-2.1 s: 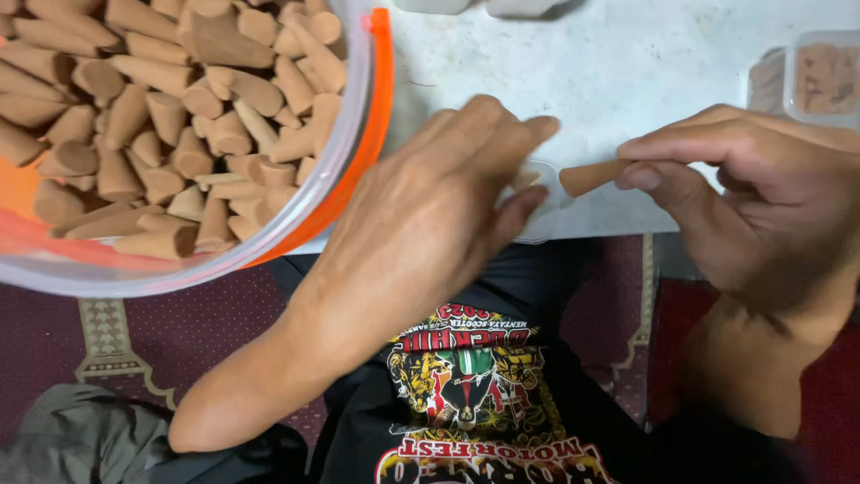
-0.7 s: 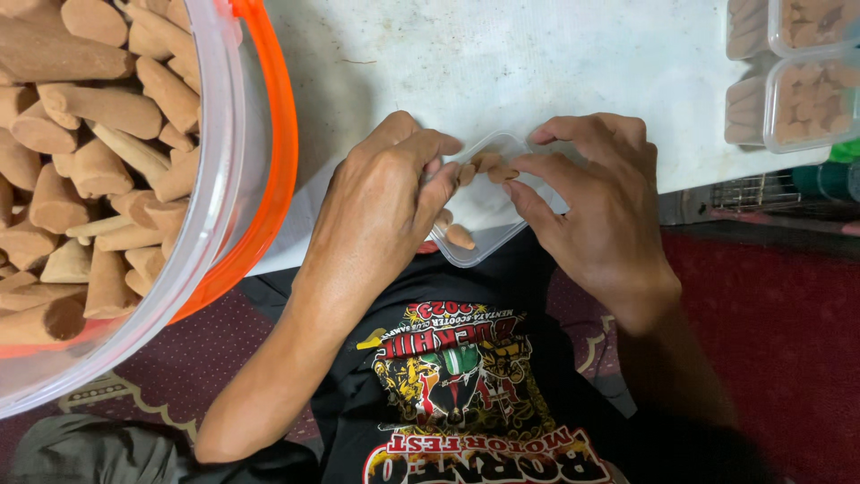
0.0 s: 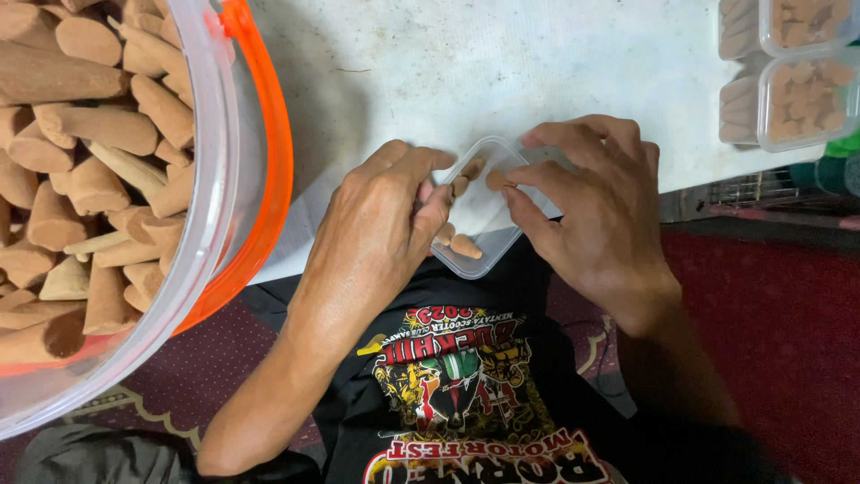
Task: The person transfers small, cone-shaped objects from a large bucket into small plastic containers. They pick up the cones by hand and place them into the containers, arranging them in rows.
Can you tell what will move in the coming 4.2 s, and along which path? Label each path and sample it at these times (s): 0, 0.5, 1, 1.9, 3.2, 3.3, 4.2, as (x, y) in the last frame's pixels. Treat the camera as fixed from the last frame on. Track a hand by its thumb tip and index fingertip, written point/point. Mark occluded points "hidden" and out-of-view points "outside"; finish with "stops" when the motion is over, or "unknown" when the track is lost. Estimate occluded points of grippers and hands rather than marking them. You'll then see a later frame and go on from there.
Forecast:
small clear plastic container: (484, 207) (485, 206) (489, 206) (486, 207) (481, 198) (479, 199) (438, 241)
brown incense cone: (499, 179) (491, 174) (484, 168) stops
left hand: (435, 189)/(452, 163) (438, 192)/(456, 168) (453, 179)/(458, 154) (452, 179)/(461, 163) (440, 156)/(444, 171) (442, 151)/(436, 150) outside
right hand: (505, 193)/(507, 179) (499, 183)/(498, 173) (503, 197)/(519, 147) (499, 181)/(490, 134) (500, 193)/(496, 128) (512, 191)/(518, 124) outside

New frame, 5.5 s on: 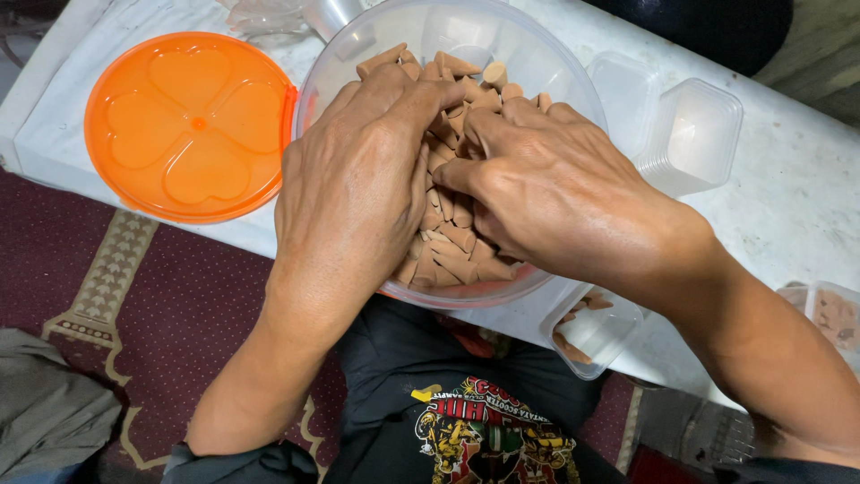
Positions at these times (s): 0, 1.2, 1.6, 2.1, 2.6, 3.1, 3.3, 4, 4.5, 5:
small clear plastic container: (593, 328) (593, 328) (593, 328) (593, 328) (593, 328) (593, 328) (595, 326) (603, 318) (611, 321) (614, 323)
brown incense cone: hidden hidden hidden (485, 214) (487, 212) (707, 280) (688, 309) (620, 303) (626, 304) (617, 305)
left hand: (421, 142)/(464, 93) (396, 105)/(462, 63) (412, 168)/(468, 113) (435, 144)/(469, 119) (443, 151)/(472, 117) (661, 283)/(730, 271) (680, 322)/(730, 310) (622, 269)/(638, 274) (635, 290)/(647, 282) (641, 291)/(628, 301)
right hand: (478, 202)/(462, 191) (539, 196)/(536, 202) (540, 208)/(549, 212) (511, 213)/(518, 202) (505, 216)/(495, 201) (719, 294)/(713, 265) (708, 317)/(699, 310) (635, 301)/(636, 315) (648, 305)/(648, 315) (639, 310)/(643, 318)

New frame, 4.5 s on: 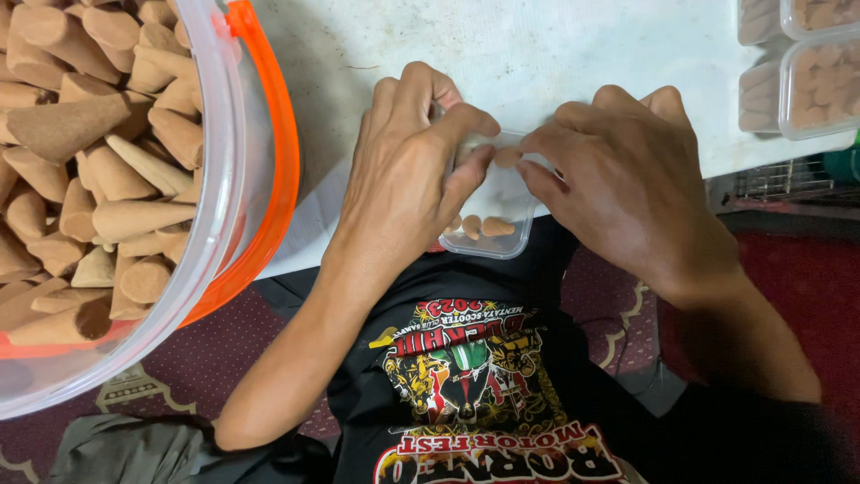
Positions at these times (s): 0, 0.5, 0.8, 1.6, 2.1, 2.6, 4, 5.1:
brown incense cone: (507, 157) (504, 161) (504, 161) (497, 166) stops
left hand: (483, 152)/(489, 133) (491, 148)/(484, 169) (484, 148)/(479, 171) (417, 349)/(412, 319) outside outside outside unknown
right hand: (522, 153)/(533, 163) (520, 161)/(532, 166) (525, 164)/(522, 169) (501, 125)/(479, 98) outside outside outside (120, 235)/(157, 231)

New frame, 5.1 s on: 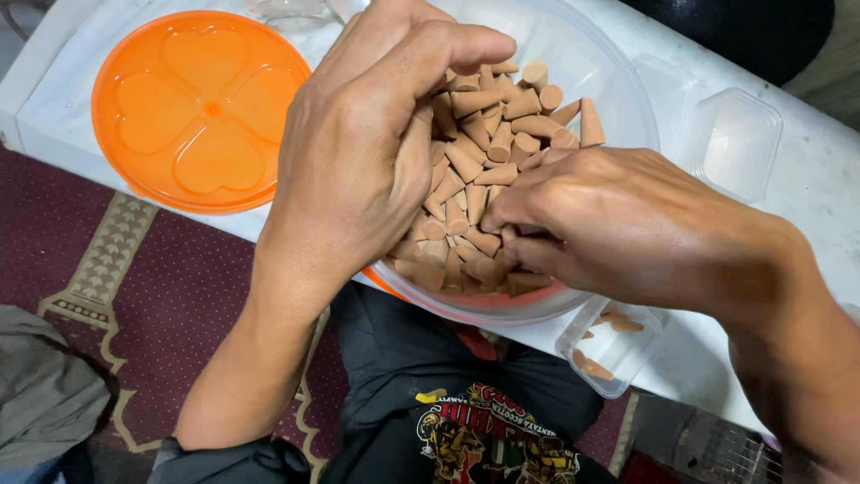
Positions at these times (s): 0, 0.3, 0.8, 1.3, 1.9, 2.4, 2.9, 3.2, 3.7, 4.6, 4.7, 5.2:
small clear plastic container: (611, 344) (611, 344) (611, 344) (611, 344) (611, 344) (611, 344) (614, 338) (601, 333) (607, 323) (602, 322) (608, 322) (615, 327)
brown incense cone: hidden hidden hidden hidden (572, 192) (784, 327) (677, 339) (698, 339) (687, 334) (636, 305) (636, 304) (642, 309)
left hand: (409, 90)/(500, 47) (434, 83)/(502, 58) (521, 139)/(541, 118) (564, 142)/(583, 138) (534, 187)/(542, 177) (714, 285)/(724, 302) (650, 310)/(668, 296) (632, 289)/(642, 287) (605, 288)/(614, 281) (620, 286)/(632, 271) (630, 285)/(640, 267) (620, 307)/(610, 312)
right hand: (525, 241)/(555, 253) (522, 213)/(503, 220) (598, 202)/(596, 197) (609, 209)/(603, 201) (580, 196)/(567, 181) (787, 326)/(800, 310) (674, 343)/(665, 339) (692, 343)/(699, 339) (687, 339)/(697, 338) (635, 311)/(628, 307) (634, 310)/(632, 309) (642, 319)/(641, 309)

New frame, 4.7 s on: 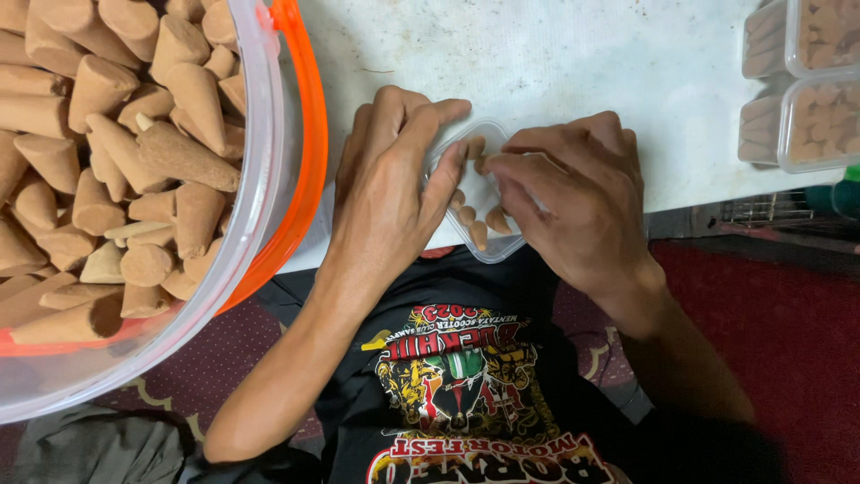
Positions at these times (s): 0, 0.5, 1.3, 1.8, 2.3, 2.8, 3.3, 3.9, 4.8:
small clear plastic container: (482, 192) (491, 194) (486, 199) (502, 198) (497, 188) (489, 180) (515, 173) stops
left hand: (457, 143)/(463, 106) (461, 180)/(439, 200) (462, 168)/(448, 187) (487, 146)/(484, 146) (463, 159)/(456, 167) (466, 173)/(454, 174) (483, 347)/(485, 309) outside outside
right hand: (501, 163)/(492, 166) (517, 169)/(505, 158) (519, 156)/(526, 180) (538, 152)/(552, 165) (536, 168)/(522, 158) (499, 158)/(513, 172) (455, 108)/(470, 126) (47, 165)/(54, 197) (20, 157)/(89, 156)

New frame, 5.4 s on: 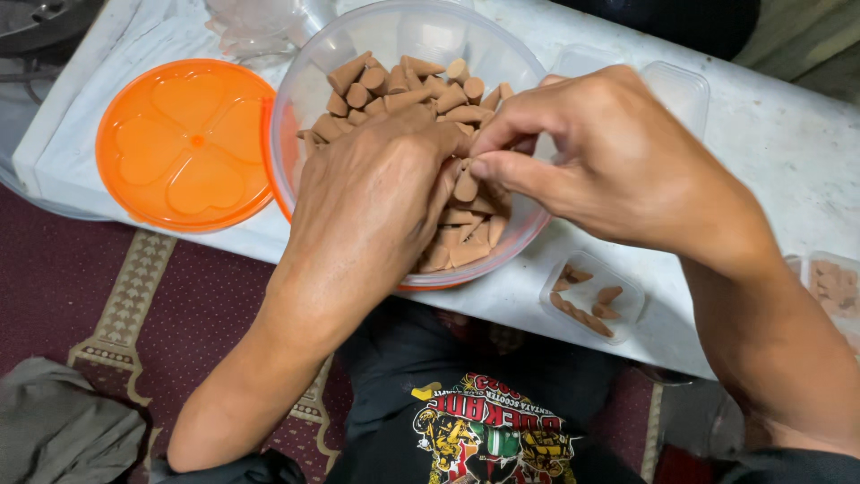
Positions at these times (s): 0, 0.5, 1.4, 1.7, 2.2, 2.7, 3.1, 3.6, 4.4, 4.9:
brown incense cone: (466, 184) (660, 264) (606, 281) (614, 281) (614, 281) (613, 281) (614, 280) (621, 280) (606, 274) (606, 274)
left hand: (460, 163)/(447, 175) (638, 265)/(641, 268) (590, 277)/(592, 273) (593, 267)/(593, 270) (597, 300)/(595, 281) (600, 280)/(593, 279) (598, 282)/(596, 279) (599, 283)/(600, 282) (584, 284)/(580, 286) (600, 283)/(591, 274)
right hand: (476, 167)/(482, 167) (667, 256)/(678, 267) (590, 292)/(618, 292) (646, 278)/(648, 284) (622, 287)/(632, 293) (622, 289)/(623, 293) (629, 290)/(634, 291) (629, 295)/(637, 300) (614, 283)/(615, 290) (622, 284)/(622, 290)

